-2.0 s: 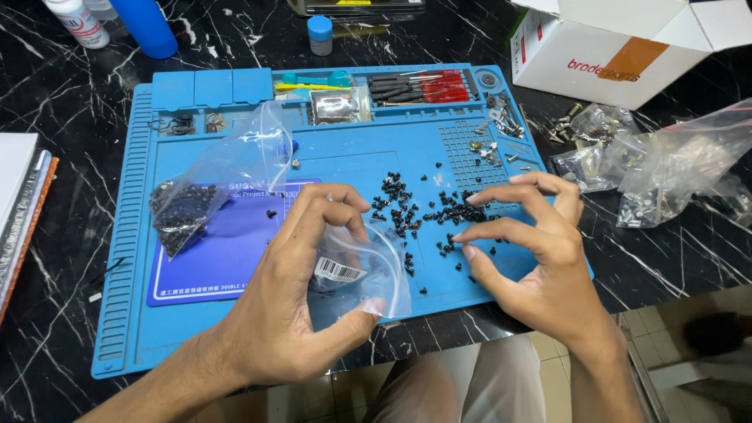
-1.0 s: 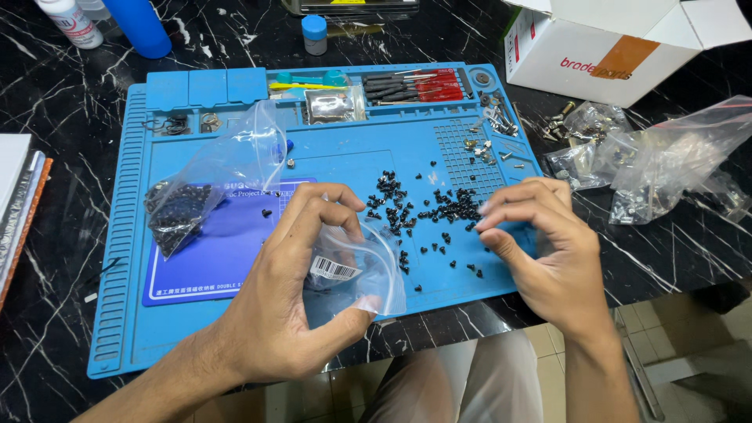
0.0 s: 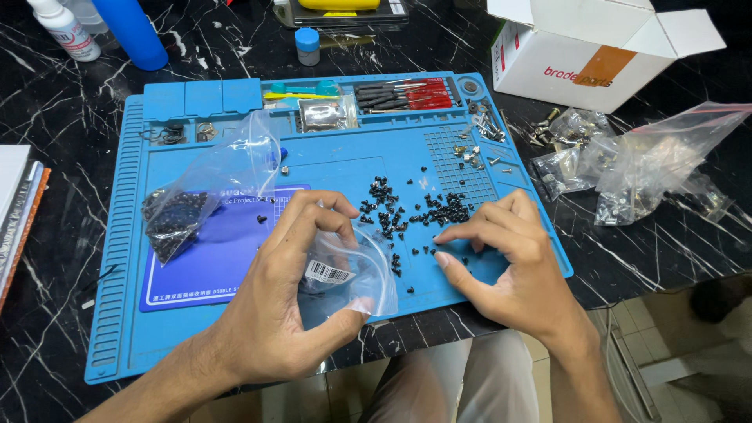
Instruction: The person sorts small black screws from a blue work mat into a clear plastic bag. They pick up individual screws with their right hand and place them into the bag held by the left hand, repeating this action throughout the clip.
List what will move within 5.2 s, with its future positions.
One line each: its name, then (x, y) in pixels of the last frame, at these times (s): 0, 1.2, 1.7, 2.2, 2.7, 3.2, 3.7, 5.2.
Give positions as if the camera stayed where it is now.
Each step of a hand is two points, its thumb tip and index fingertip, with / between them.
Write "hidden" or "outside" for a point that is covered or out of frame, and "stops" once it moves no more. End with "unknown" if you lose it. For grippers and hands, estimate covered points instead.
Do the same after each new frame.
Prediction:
clear zip bag with barcode label: (345, 276) (344, 275) (336, 270) (334, 270) (337, 269) (338, 271) (332, 265) (340, 265)
small black screw: hidden hidden hidden hidden (426, 293) (399, 227) hidden hidden
left hand: (361, 302)/(354, 251) (362, 299)/(353, 243) (338, 293)/(347, 238) (338, 295)/(344, 241) (340, 295)/(343, 242) (343, 299)/(346, 243) (336, 293)/(319, 227) (344, 293)/(322, 240)
right hand: (438, 257)/(437, 244) (436, 259)/(436, 253) (383, 283)/(384, 264) (379, 273)/(385, 275) (431, 298)/(421, 285) (407, 233)/(404, 219) (283, 137)/(280, 130) (240, 159)/(240, 140)

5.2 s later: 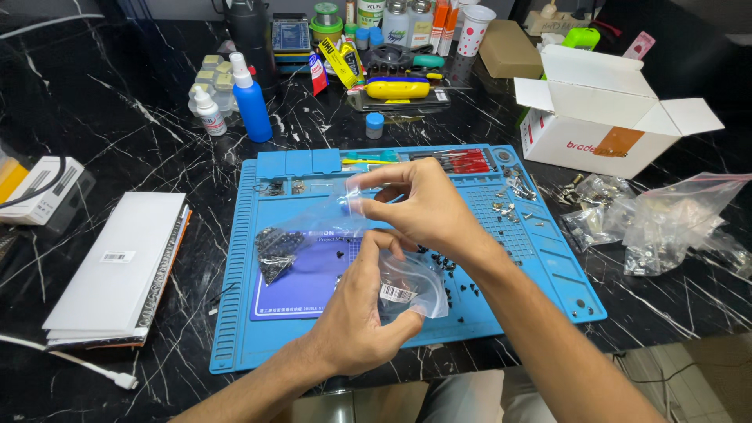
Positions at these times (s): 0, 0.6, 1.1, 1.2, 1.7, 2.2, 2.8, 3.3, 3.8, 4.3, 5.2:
clear zip bag with barcode label: (410, 289) (412, 290) (432, 304) (425, 303) (408, 286) (420, 297) (393, 282) (395, 283) (406, 295) (411, 304) (413, 304)
left hand: (413, 312)/(397, 269) (413, 315)/(403, 268) (462, 344)/(426, 269) (453, 335)/(422, 271) (420, 311)/(410, 252) (449, 325)/(426, 271) (403, 299)/(384, 264) (399, 300)/(400, 263) (434, 309)/(398, 283) (451, 346)/(403, 293) (453, 372)/(405, 280)
right hand: (345, 207)/(341, 194) (385, 198)/(370, 186) (516, 243)/(512, 237) (511, 244)/(504, 236) (500, 254)/(496, 248) (497, 259)/(492, 252) (493, 260)/(487, 252) (493, 261)/(487, 253) (533, 252)/(514, 246) stops

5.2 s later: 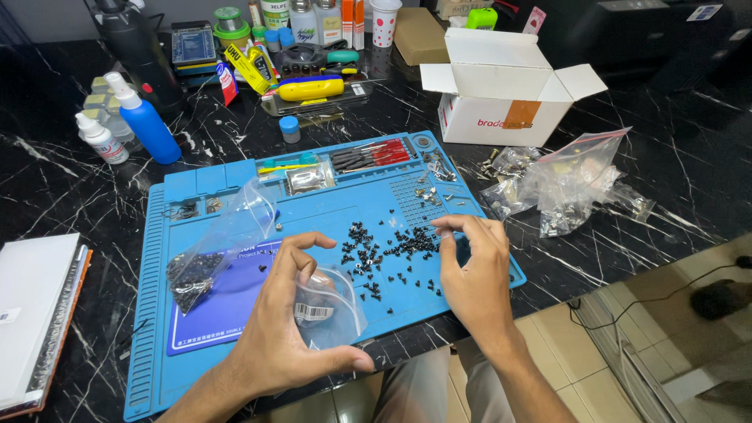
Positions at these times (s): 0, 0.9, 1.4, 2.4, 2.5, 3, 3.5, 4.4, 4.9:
clear zip bag with barcode label: (325, 309) (329, 305) (322, 299) (316, 293) (316, 294) (319, 294) (333, 298) (335, 287) (337, 287)
left hand: (370, 369)/(317, 285) (370, 340)/(317, 274) (345, 316)/(318, 278) (333, 298)/(301, 289) (335, 300)/(302, 289) (342, 300)/(317, 286) (360, 317)/(327, 286) (341, 295)/(336, 277) (341, 291)/(335, 278)
right hand: (445, 234)/(431, 227) (409, 253)/(398, 241) (397, 258)/(389, 250) (401, 257)/(392, 249) (401, 258)/(392, 249) (402, 256)/(393, 247) (378, 200)/(370, 203) (364, 225)/(359, 224) (363, 216)/(361, 215)

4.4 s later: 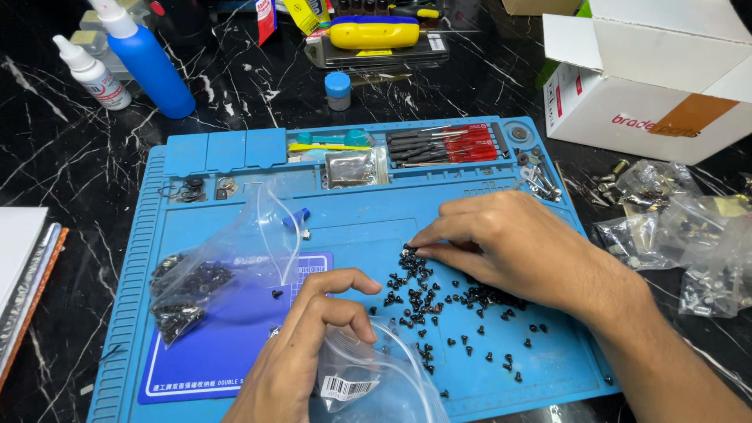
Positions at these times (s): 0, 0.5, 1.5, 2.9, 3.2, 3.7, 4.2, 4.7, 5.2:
clear zip bag with barcode label: (374, 378) (376, 381) (374, 384) (372, 390) (374, 386) (374, 388) stops
small black screw: (410, 249) (418, 242) (424, 237) (415, 335) (412, 337) (407, 336) (394, 288) hidden hidden
left hand: outside/(374, 338) outside/(373, 341) outside/(374, 340) outside/(348, 354) outside/(357, 351) outside/(352, 352) outside/(368, 352) outside/(345, 369) outside/(349, 367)
right hand: (422, 256)/(414, 249) (424, 244)/(419, 238) (429, 245)/(429, 238) (417, 334)/(412, 328) (415, 338)/(409, 334) (411, 337)/(403, 335) (408, 291)/(397, 290) (411, 285)/(400, 282) (424, 271)/(411, 270)

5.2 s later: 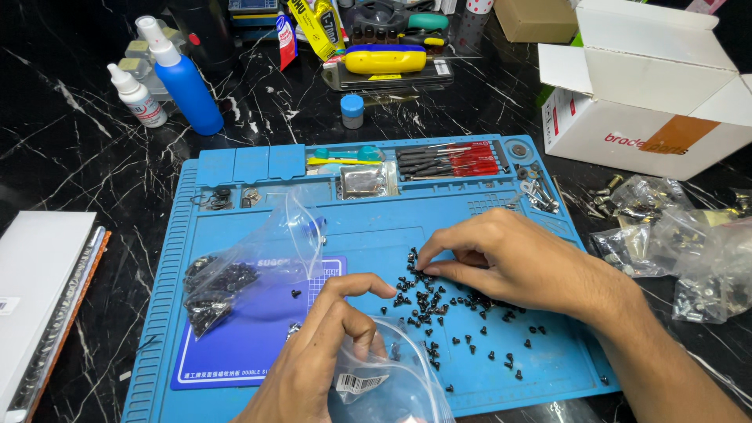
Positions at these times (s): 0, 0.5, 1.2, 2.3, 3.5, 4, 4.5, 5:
small black screw: hidden hidden hidden hidden (421, 279) (421, 280) (423, 277) (430, 297)
left hand: outside/(363, 359) outside/(364, 358) outside/(365, 358) outside/(367, 363) outside/(369, 363) outside/(367, 365) outside/(371, 362) outside/(371, 319)
right hand: (431, 274)/(419, 274) (439, 264)/(429, 261) (431, 276)/(424, 273) (434, 276)/(434, 281) (429, 288)/(425, 279) (426, 289)/(426, 290) (425, 280)/(431, 286) (431, 295)/(429, 301)

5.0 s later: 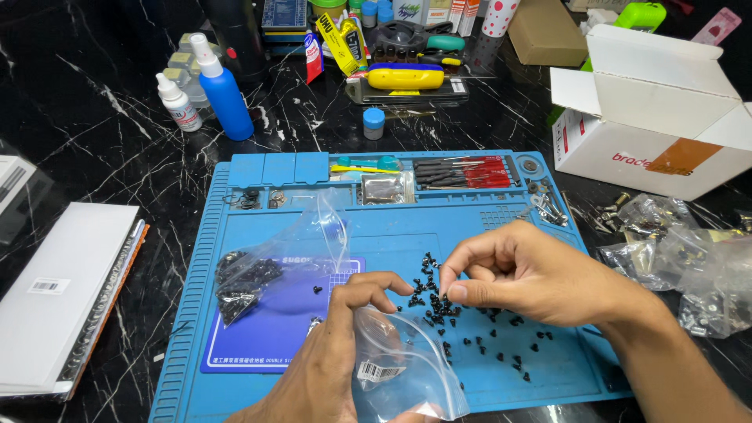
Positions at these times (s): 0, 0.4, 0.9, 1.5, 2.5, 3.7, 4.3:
small black screw: (444, 297) (425, 323) hidden hidden hidden hidden hidden
small black screw: hidden hidden hidden (426, 273) (422, 300) hidden hidden
left hand: (430, 422)/(391, 312) (429, 415)/(383, 305) (434, 418)/(391, 304) (432, 418)/(394, 300) (430, 416)/(399, 300) (430, 416)/(397, 306) (430, 415)/(395, 314)
right hand: (445, 295)/(443, 301) (428, 320)/(426, 325) (444, 255)/(440, 256) (433, 281)/(428, 270) (428, 301)/(425, 297) (448, 255)/(440, 254) (439, 264)/(436, 263)

